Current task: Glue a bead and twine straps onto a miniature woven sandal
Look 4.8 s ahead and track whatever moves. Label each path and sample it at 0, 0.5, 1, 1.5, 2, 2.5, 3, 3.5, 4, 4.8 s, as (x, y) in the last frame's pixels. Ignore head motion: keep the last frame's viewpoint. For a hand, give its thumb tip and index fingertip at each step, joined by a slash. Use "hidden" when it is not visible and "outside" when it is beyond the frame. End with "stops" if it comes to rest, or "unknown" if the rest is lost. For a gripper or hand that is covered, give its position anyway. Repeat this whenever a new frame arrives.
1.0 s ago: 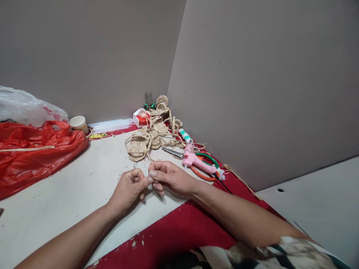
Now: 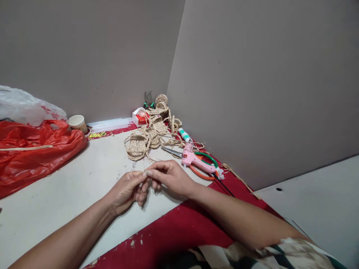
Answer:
left hand: (148, 173)/(150, 186) (149, 172)/(149, 184) (149, 172)/(149, 185) (146, 177)/(143, 191) (157, 194)/(158, 198) (138, 166)/(137, 172) (146, 176)/(142, 181) (149, 179)/(140, 183) (150, 184)/(141, 187) (152, 186)/(145, 193)
right hand: (147, 173)/(145, 178) (148, 172)/(147, 178) (149, 174)/(148, 178) (148, 181)/(153, 189) (155, 168)/(153, 167) (150, 182)/(148, 190) (145, 179)/(148, 177) (144, 179)/(150, 179) (144, 179)/(151, 185) (150, 181)/(153, 188)

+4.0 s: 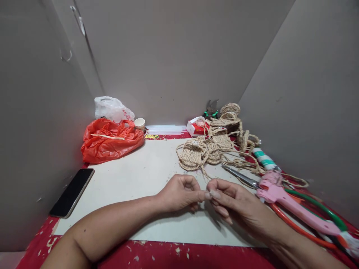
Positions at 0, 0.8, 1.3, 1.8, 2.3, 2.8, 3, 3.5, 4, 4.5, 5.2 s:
left hand: (215, 196)/(197, 195) (220, 200)/(203, 203) (192, 169)/(191, 176) (206, 185)/(202, 193) (209, 188)/(203, 192) (208, 185)/(202, 192) (209, 187)/(202, 194) (210, 189)/(204, 193) (204, 191)/(204, 197) (210, 190)/(207, 195) (200, 192)/(203, 200)
right hand: (208, 189)/(211, 199) (216, 194)/(215, 203) (217, 202)/(222, 211) (205, 189)/(211, 203) (205, 188)/(212, 196) (202, 188)/(208, 189) (201, 190)/(206, 189) (205, 189)/(206, 184) (204, 190)/(204, 182) (205, 186)/(206, 180) (204, 187)/(199, 179)

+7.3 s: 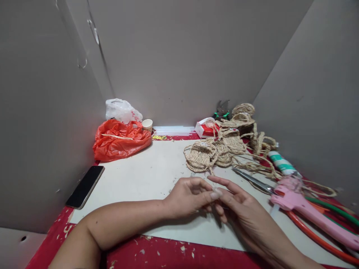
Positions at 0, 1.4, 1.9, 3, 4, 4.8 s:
red plastic bag: (121, 140) (121, 140) (121, 140) (121, 140) (121, 139) (116, 148)
left hand: (222, 195)/(213, 196) (214, 189)/(211, 195) (217, 188)/(208, 191) (229, 230)/(229, 231) (131, 139)/(128, 145) (138, 174)/(141, 162)
right hand: (214, 186)/(207, 178) (210, 187)/(204, 179) (209, 189)/(204, 179) (213, 187)/(199, 186) (188, 176)/(183, 184) (131, 144)/(129, 132)

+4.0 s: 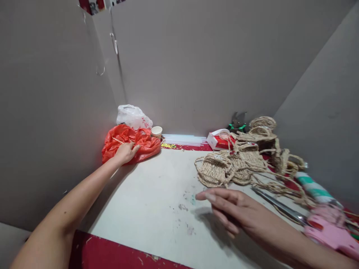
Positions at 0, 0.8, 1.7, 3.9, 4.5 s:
red plastic bag: (131, 144) (126, 153) stops
bundle of dried corn husks: hidden hidden (134, 154) (141, 150) (139, 147)
left hand: (140, 145)/(136, 150) (145, 181)/(149, 169) (119, 159)/(118, 153) (139, 148)/(138, 143) (131, 152)/(132, 150)
right hand: (205, 192)/(197, 199) (140, 149)/(139, 137) (148, 170)/(151, 167) (147, 153)/(150, 150) (148, 151)/(150, 149)

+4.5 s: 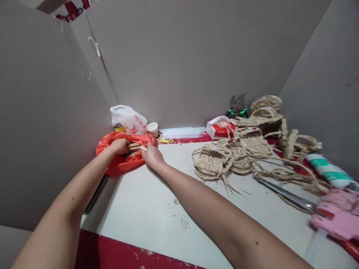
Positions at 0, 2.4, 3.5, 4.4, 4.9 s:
red plastic bag: (126, 152) (115, 155) (112, 153) (122, 146) (124, 143)
bundle of dried corn husks: (134, 147) (131, 186) (133, 192) stops
left hand: (128, 152)/(129, 150) (138, 173)/(135, 190) (139, 176)/(139, 189) (138, 176)/(139, 190) (141, 178)/(140, 191)
right hand: (143, 149)/(146, 147) (144, 114)/(145, 112) (131, 156)/(134, 156) (131, 149)/(133, 143) (121, 158)/(119, 151)

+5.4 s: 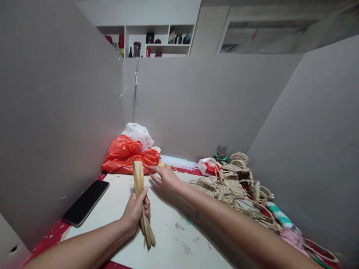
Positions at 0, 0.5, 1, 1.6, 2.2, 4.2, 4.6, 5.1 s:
bundle of dried corn husks: (142, 203) (147, 201) (155, 191) (138, 190) stops
single dried corn husk: hidden hidden hidden hidden (149, 169) (128, 183) (143, 188) (158, 179)
left hand: (147, 185)/(145, 201) (148, 182)/(156, 195) (142, 198)/(144, 212) (148, 182)/(146, 176) (150, 172)/(146, 172) (134, 178)/(133, 175) (142, 180)/(139, 180) (158, 189)/(151, 189)
right hand: (152, 176)/(148, 170) (151, 233)/(144, 207) (164, 181)/(169, 187) (173, 195)/(173, 196) (171, 195)/(170, 196) (150, 190)/(148, 181) (145, 195)/(143, 194) (159, 180)/(159, 177)

